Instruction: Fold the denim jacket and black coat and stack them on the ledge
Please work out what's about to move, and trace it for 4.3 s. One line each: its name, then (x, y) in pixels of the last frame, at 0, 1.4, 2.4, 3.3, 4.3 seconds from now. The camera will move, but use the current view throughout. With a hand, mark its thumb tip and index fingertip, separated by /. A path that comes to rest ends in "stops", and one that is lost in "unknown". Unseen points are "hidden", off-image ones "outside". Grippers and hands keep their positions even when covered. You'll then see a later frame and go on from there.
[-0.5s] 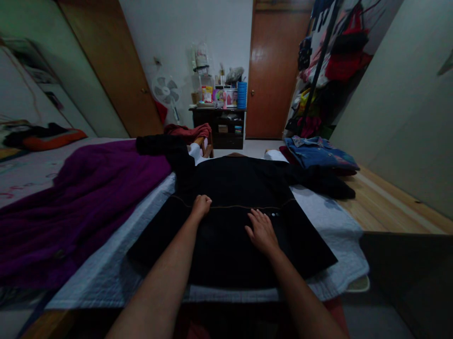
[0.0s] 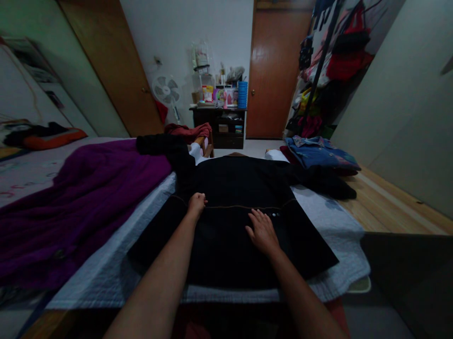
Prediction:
left hand: (204, 195)/(206, 197) (241, 208)/(237, 197) (241, 207)/(235, 196) unknown

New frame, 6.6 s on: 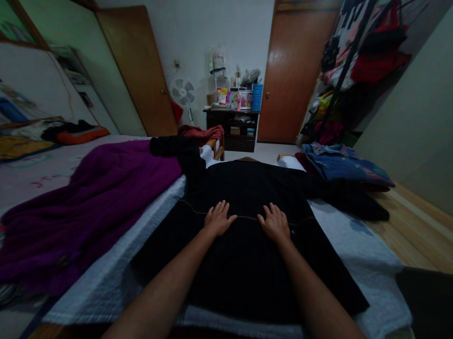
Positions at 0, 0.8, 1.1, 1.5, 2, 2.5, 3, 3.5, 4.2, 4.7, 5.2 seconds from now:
left hand: (236, 216)/(229, 205) (213, 208)/(213, 207) (213, 204)/(214, 205) (219, 206)/(218, 207) (207, 195)/(209, 196) unknown

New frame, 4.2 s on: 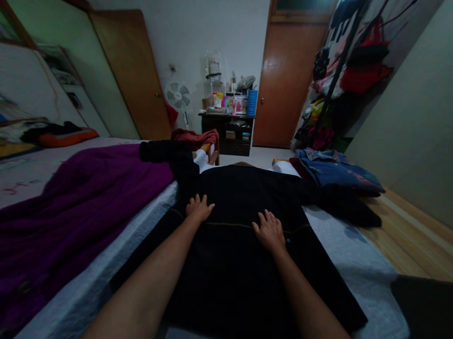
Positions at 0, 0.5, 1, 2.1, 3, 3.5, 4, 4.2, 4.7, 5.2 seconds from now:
left hand: (213, 204)/(205, 197) (215, 202)/(206, 194) (232, 221)/(231, 208) (237, 266)/(240, 250) (239, 272)/(239, 250) (219, 254)/(215, 236) (244, 235)/(244, 224) (245, 229)/(243, 226) (245, 221)/(241, 220) (244, 196)/(243, 191)
right hand: (254, 223)/(259, 213) (255, 224)/(259, 213) (256, 223)/(259, 213) (244, 261)/(244, 244) (251, 255)/(252, 239) (251, 256)/(252, 239) (252, 249)/(252, 240) (255, 218)/(251, 216) (248, 204)/(252, 195) (249, 204)/(252, 195)

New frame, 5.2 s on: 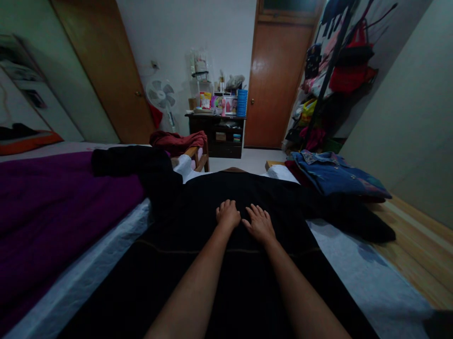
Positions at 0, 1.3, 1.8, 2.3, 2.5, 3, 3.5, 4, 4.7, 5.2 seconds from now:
right hand: (243, 220)/(247, 208) (247, 186)/(252, 181) (259, 179)/(262, 179) (261, 180)/(263, 179) (261, 180)/(263, 180) (250, 186)/(257, 184) (253, 187)/(259, 184) (246, 196)/(248, 188) (239, 199)/(237, 192) (237, 207)/(233, 199)

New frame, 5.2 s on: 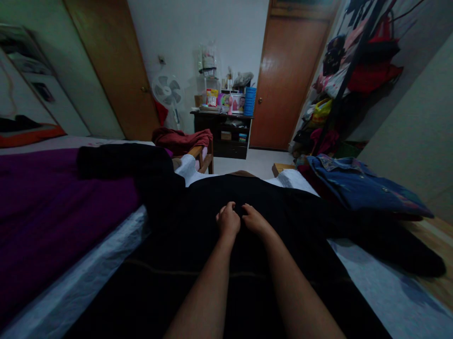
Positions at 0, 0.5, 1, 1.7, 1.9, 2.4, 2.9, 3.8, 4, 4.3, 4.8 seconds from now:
left hand: (232, 213)/(236, 205) (234, 209)/(237, 207) (230, 209)/(232, 203) (201, 182)/(199, 180) (207, 178)/(203, 182) (218, 191)/(221, 190) (214, 191)/(219, 189) (219, 197)/(213, 188) (218, 197)/(212, 189) (215, 200)/(208, 192) (214, 195)/(205, 191)

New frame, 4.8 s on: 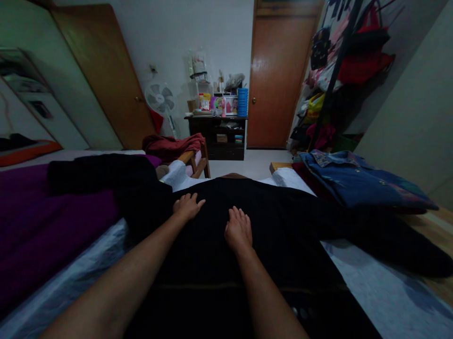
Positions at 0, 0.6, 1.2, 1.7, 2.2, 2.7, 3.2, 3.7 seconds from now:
left hand: (205, 199)/(196, 196) (209, 196)/(203, 190) (203, 209)/(193, 201) (204, 209)/(201, 200) (220, 207)/(217, 197) (220, 206)/(215, 198) (221, 227)/(221, 215) (222, 226)/(221, 213)
right hand: (230, 222)/(229, 210) (230, 222)/(229, 210) (230, 222)/(230, 210) (230, 222)/(230, 210) (230, 222)/(229, 210) (230, 222)/(230, 210) (231, 222)/(230, 210) (245, 219)/(243, 209)

